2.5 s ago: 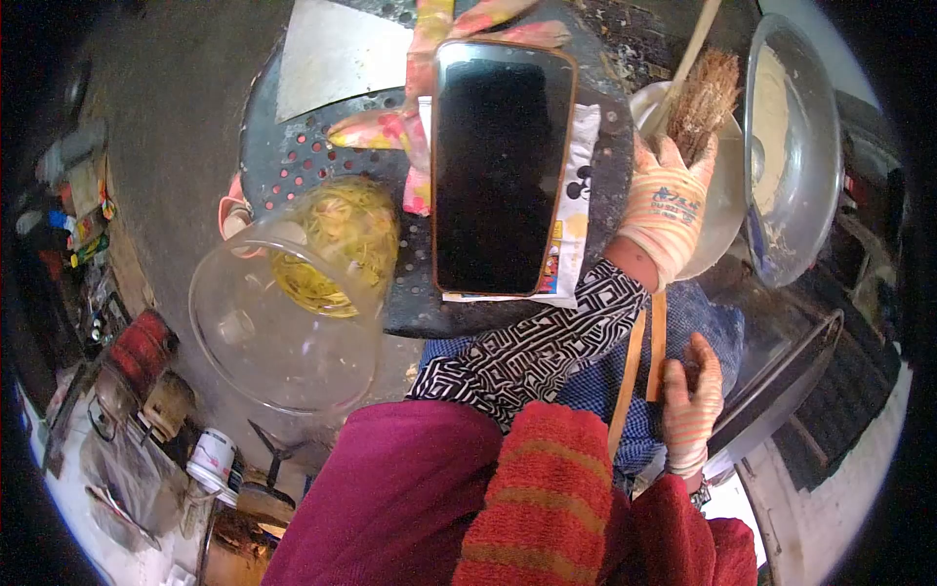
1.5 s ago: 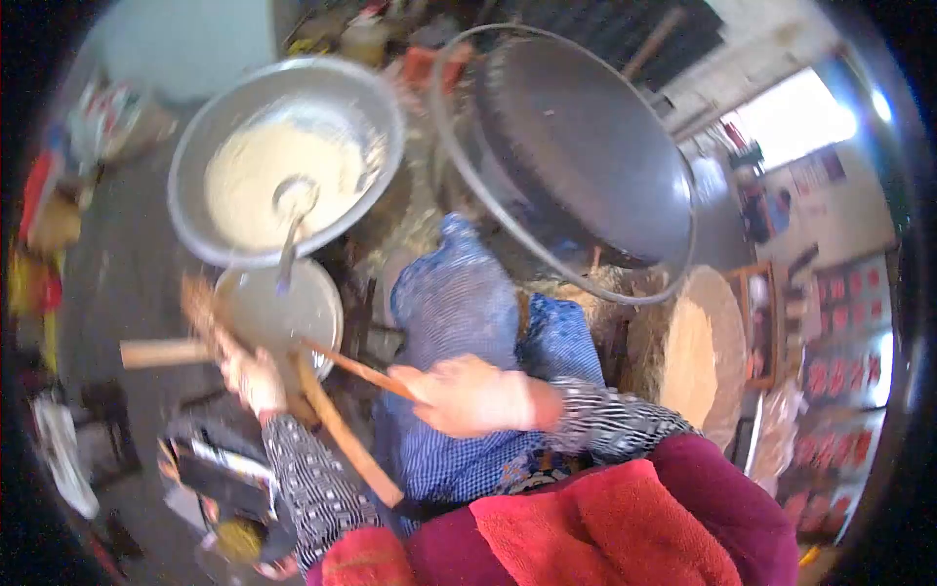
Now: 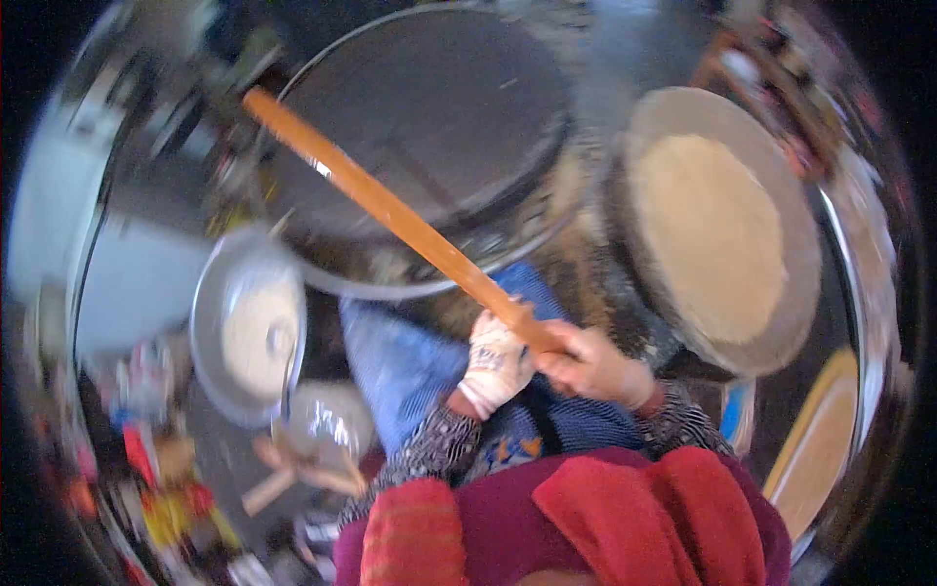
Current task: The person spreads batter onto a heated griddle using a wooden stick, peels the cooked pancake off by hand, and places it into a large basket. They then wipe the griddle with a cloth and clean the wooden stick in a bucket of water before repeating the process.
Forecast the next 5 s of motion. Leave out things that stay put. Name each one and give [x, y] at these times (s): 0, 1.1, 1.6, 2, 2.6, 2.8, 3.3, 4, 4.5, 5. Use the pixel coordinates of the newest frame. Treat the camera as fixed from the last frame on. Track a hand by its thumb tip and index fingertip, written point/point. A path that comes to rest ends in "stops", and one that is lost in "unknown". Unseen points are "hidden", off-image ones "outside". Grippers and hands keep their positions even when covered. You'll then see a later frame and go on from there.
long flat wooden spreading stick: [403, 223] hidden hidden hidden hidden hidden hidden hidden [338, 452] [338, 452]
dark gray wiping cloth: hidden hidden hidden hidden [653, 332] [683, 188] [363, 200] [528, 113] [459, 160] [344, 195]
round black griddle with metal ring: [417, 125] [417, 125] [417, 125] [417, 125] [417, 125] [417, 125] [417, 125] [397, 127] stops
left hand: [539, 349]/[531, 310] [457, 337]/[462, 335] [405, 355]/[402, 350] [339, 362]/[329, 367] [356, 350]/[352, 337] [363, 354]/[355, 342] [279, 368]/[267, 349] [365, 298]/[360, 302] [442, 343]/[436, 336] [388, 343]/[346, 311]
right hand: [537, 364]/[528, 342] [615, 413]/[622, 401] [638, 377]/[649, 366] [643, 382]/[644, 391] [651, 379]/[659, 385] [627, 250]/[650, 261] [327, 236]/[323, 198] [494, 109]/[514, 81] [428, 176]/[431, 135] [316, 218]/[313, 182]

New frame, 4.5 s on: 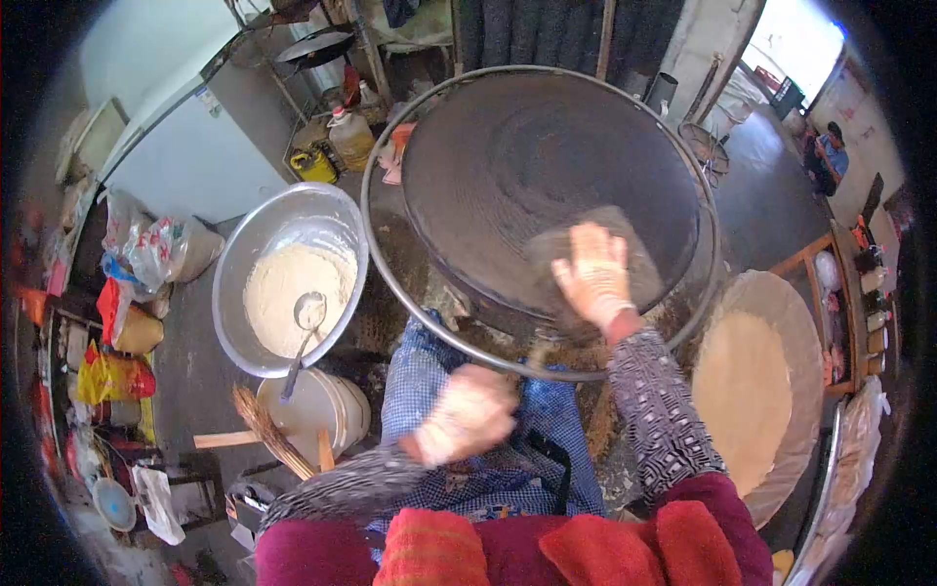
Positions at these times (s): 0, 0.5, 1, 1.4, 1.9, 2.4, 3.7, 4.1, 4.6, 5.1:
dark gray wiping cloth: [593, 267] [476, 235] [548, 160] [673, 207] [524, 265] [568, 238] [677, 219] [589, 286] [639, 481] hidden
round black griddle with metal ring: [550, 190] [550, 190] [550, 190] [548, 196] [557, 194] [557, 194] [541, 207] [554, 190] stops
left hand: [503, 422]/[500, 413] [444, 390]/[419, 341] [351, 257]/[339, 214] [398, 296]/[390, 296] [553, 458]/[569, 445] [434, 395]/[421, 348] [389, 316]/[386, 305] [538, 340]/[548, 339] [637, 501]/[634, 487] [613, 499]/[601, 492]
right hand: [560, 265]/[580, 229] [438, 240]/[451, 201] [515, 144]/[536, 128] [655, 184]/[675, 174] [490, 280]/[495, 234] [521, 247]/[547, 218] [655, 200]/[674, 187] [547, 289]/[569, 249] [609, 510]/[638, 477] [593, 566]/[602, 563]

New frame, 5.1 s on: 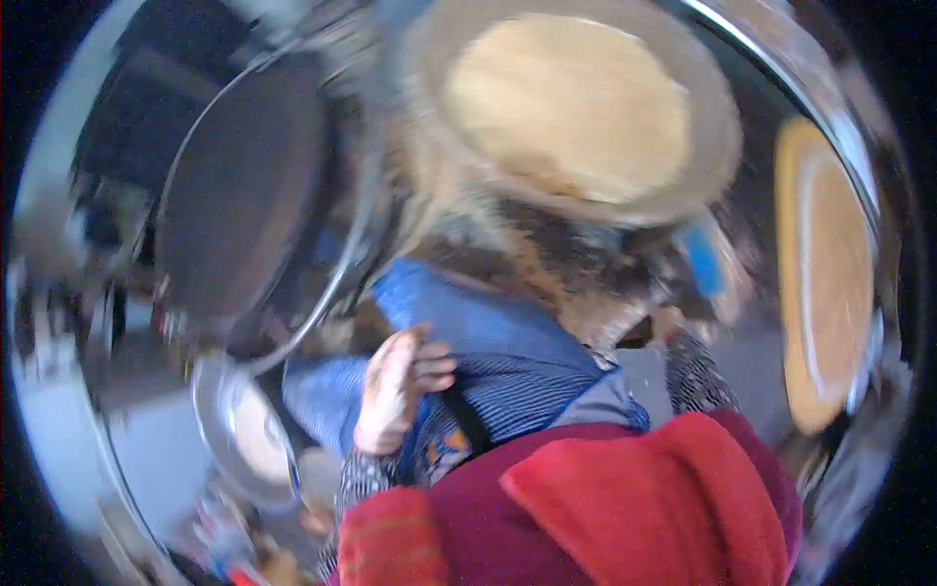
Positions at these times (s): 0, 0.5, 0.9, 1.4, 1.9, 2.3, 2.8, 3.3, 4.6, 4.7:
long flat wooden spreading stick: [364, 493] [364, 493] [364, 488] [241, 373] [231, 355] [242, 356] [241, 355] [248, 404] [334, 60] [348, 49]
metal ladle with blue handle: [288, 442] [288, 442] [288, 442] [288, 442] [288, 444] [251, 417] [287, 433] [304, 453] [226, 233] [235, 220]
bamboo bristle brush: [340, 520] [340, 520] [340, 520] [331, 528] [316, 526] stops
left hand: [405, 336]/[428, 330] [346, 458]/[366, 440] [338, 532]/[333, 512] [288, 542]/[305, 531] [277, 473]/[284, 474] [262, 451]/[245, 442] [289, 466]/[286, 457] [286, 459]/[293, 465] [252, 303]/[223, 280] [252, 306]/[228, 271]
right hand: [650, 332]/[655, 321] [341, 372]/[337, 365] [370, 507]/[363, 508] [282, 328]/[295, 322] [287, 435]/[309, 442] [290, 428]/[303, 437] [286, 422]/[300, 432] [290, 436]/[295, 439] [336, 140]/[346, 141] [338, 130]/[350, 133]

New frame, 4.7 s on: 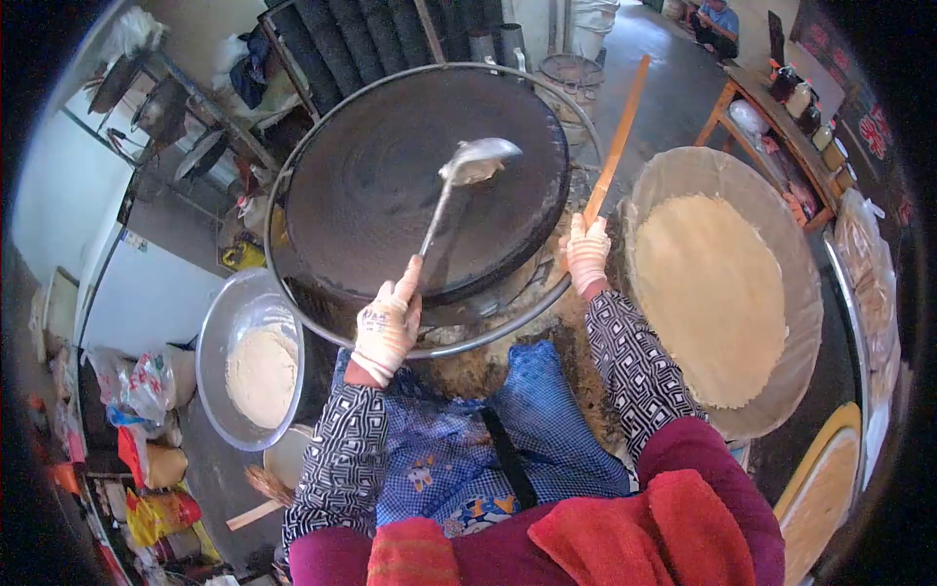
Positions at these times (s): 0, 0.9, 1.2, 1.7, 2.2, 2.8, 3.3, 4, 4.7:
long flat wooden spreading stick: [616, 146] [507, 169] [465, 216] [451, 220] [469, 199] [450, 215] [486, 195] [460, 207] [482, 203]
metal ladle with blue handle: [441, 209] [249, 374] [277, 410] [282, 429] stops
left hand: [409, 303]/[417, 257] [285, 417]/[259, 400] [297, 428]/[278, 410] [496, 357]/[479, 332] [486, 357]/[461, 337] [507, 351]/[484, 330] [481, 355]/[451, 341] [502, 344]/[472, 335] [448, 352]/[428, 347]
right hand: [576, 213]/[580, 222] [567, 260]/[570, 274] [541, 267]/[559, 271] [526, 273]/[548, 271] [531, 255]/[553, 253] [534, 266]/[554, 267] [555, 253]/[571, 257] [538, 263]/[556, 262] [550, 263]/[570, 263]

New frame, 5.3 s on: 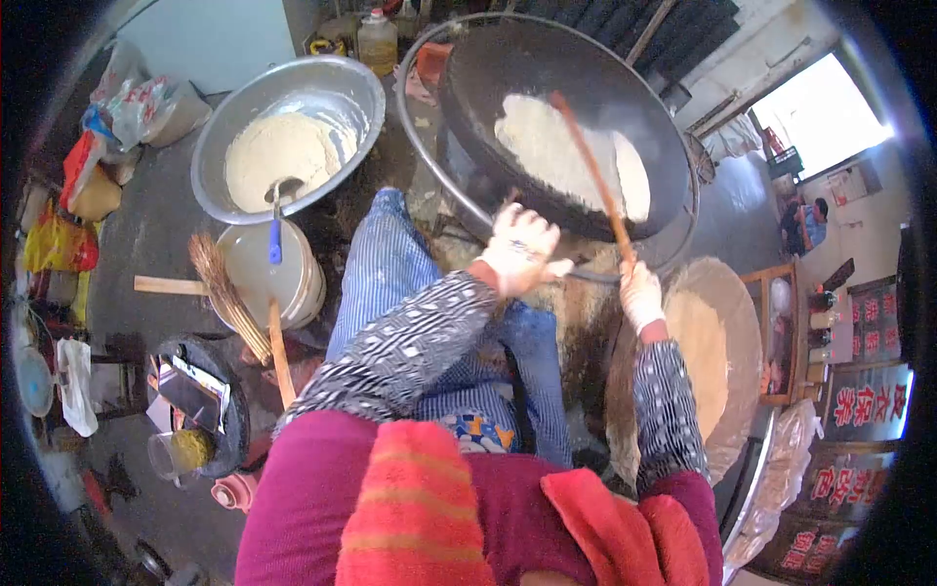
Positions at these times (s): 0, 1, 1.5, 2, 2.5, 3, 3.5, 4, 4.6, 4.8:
long flat wooden spreading stick: [593, 173] [629, 188] [598, 180] [635, 174] [607, 175] [634, 180] [635, 193] [632, 182] stops
round black griddle with metal ring: [568, 125] [604, 122] [593, 118] [583, 122] [577, 123] [575, 125] [571, 135] [569, 131] [581, 124] [588, 124]
left hand: [565, 270]/[549, 237] [551, 266]/[521, 250] [562, 291]/[555, 260] [527, 269]/[518, 245] [517, 263]/[514, 254] [548, 288]/[546, 255] [514, 257]/[511, 235] [481, 225]/[503, 187] [550, 285]/[548, 258] [551, 277]/[538, 252]
right hand: [626, 264]/[636, 276] [643, 267]/[646, 277] [629, 265]/[637, 273] [647, 248]/[652, 260] [630, 255]/[640, 263] [645, 248]/[652, 261] stops

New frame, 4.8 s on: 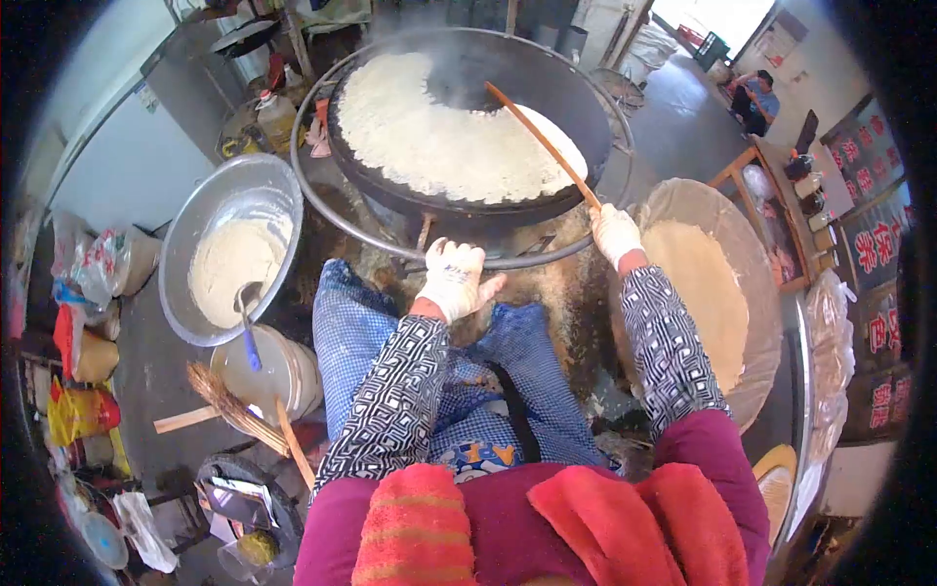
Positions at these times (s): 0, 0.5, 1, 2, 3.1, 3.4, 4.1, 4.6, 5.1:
long flat wooden spreading stick: [545, 144] [534, 162] [556, 153] [530, 149] [545, 171] [515, 168] [514, 158] [525, 137] [534, 144]
round black griddle with metal ring: [468, 120] [471, 117] [456, 122] [442, 131] [511, 124] [494, 117] [487, 114] [484, 118] [458, 127]
left hand: [498, 281]/[477, 264] [472, 265]/[444, 259] [528, 280]/[498, 263] [467, 258]/[437, 257] [476, 266]/[449, 264] [518, 279]/[487, 265] [468, 270]/[444, 264] [522, 280]/[495, 262] [489, 274]/[462, 261]
right hand: [591, 210]/[602, 216] [585, 220]/[598, 224] [589, 208]/[601, 214] [579, 209]/[585, 213] [585, 230]/[587, 235] [572, 232]/[581, 237] [576, 223]/[586, 227] [574, 209]/[583, 218] [580, 212]/[592, 218]

